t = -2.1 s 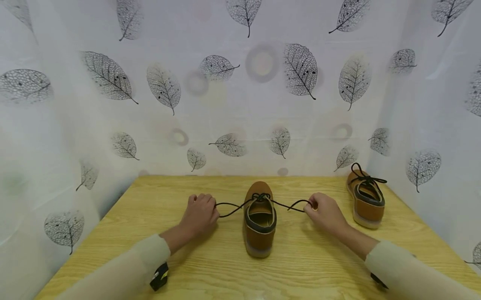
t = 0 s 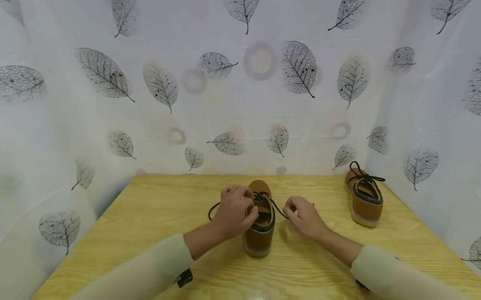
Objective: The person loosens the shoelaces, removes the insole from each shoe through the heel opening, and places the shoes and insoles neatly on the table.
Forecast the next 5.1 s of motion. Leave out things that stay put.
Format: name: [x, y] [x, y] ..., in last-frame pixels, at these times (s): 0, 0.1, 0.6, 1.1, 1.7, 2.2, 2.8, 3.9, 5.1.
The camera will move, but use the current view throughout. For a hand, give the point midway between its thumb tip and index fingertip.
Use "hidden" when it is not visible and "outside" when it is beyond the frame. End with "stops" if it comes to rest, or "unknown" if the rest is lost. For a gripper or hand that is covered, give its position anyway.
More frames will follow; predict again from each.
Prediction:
black shoelace: [261, 196] [262, 196] [268, 196] [273, 202] stops
left hand: [253, 212] [258, 215] [263, 221] [264, 224] [270, 216] [271, 215] [270, 220] [266, 215] [265, 216]
right hand: [285, 211] [282, 211] [275, 217] stops

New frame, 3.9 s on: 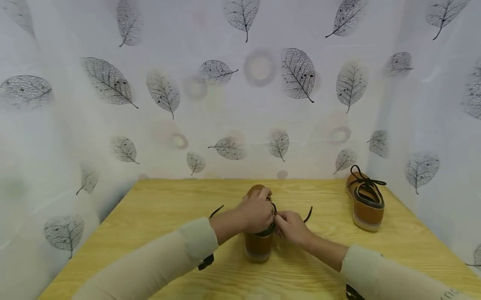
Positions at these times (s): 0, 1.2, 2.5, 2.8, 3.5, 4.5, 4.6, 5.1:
tan insole: hidden [266, 215] [258, 216] [260, 215] [263, 222] [264, 223] [265, 228] [267, 233]
left hand: [266, 218] [265, 219] [255, 219] [257, 218] [257, 224] [262, 224] [262, 227] [262, 230]

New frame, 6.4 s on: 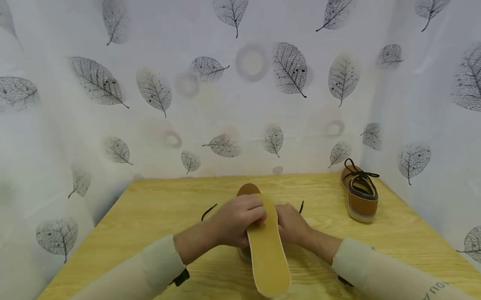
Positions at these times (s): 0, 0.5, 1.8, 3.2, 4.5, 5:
tan insole: [266, 242] [255, 236] [200, 223] [181, 234] [140, 218] [137, 216]
left hand: [260, 225] [249, 218] [200, 211] [190, 226] [150, 213] [139, 228]

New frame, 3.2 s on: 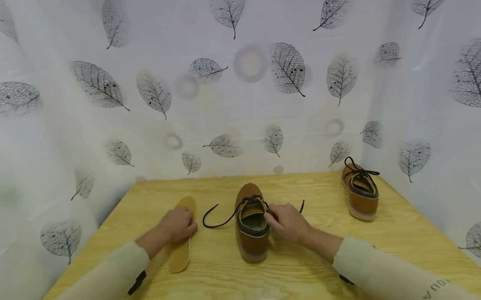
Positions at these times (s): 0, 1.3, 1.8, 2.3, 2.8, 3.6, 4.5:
tan insole: [182, 234] [141, 218] [138, 217] [132, 215] [131, 211] [131, 204] [129, 204]
left hand: [191, 226] [152, 214] [140, 228] [136, 222] unknown
right hand: [268, 219] [268, 219] [270, 219] [270, 219] [269, 219] [269, 219] [277, 211]

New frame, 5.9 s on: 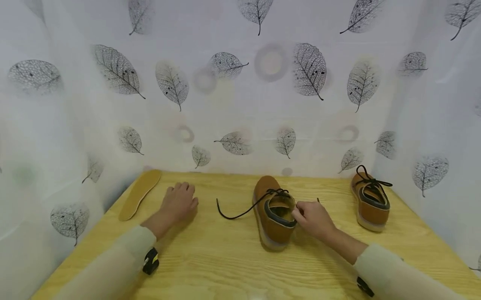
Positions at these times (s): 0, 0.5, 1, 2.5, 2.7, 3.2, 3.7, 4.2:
brown leather shoe: [274, 213] [279, 211] [292, 209] [320, 201] [325, 200] [337, 200] [358, 201] [359, 205]
brown leather shoe: [371, 201] [371, 201] [371, 201] [371, 201] [371, 201] [371, 201] [371, 201] [388, 201]
black shoelace: [276, 193] [282, 191] [295, 190] [319, 183] [327, 181] [338, 181] [359, 182] [317, 201]
left hand: [192, 196] [143, 202] [133, 206] [133, 206] [132, 206] [133, 206] [132, 205] [134, 201]
right hand: [301, 214] [307, 214] [318, 214] [342, 201] [346, 199] [360, 200] [381, 200] [394, 205]

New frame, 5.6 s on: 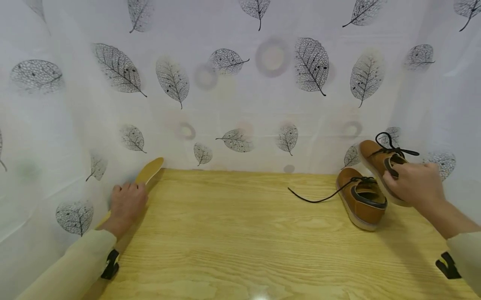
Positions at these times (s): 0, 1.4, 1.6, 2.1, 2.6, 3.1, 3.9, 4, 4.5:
brown leather shoe: [389, 172] [345, 176] [341, 178] [331, 183] [320, 190] [310, 193] [301, 196] [301, 197] [294, 198]
left hand: [140, 194] [140, 201] [140, 203] [150, 190] [169, 183] [177, 182] [197, 186] [200, 186] [214, 188]
right hand: [393, 175] [359, 186] [355, 187] [345, 193] [333, 201] [325, 204] [316, 208] [315, 208] [310, 209]

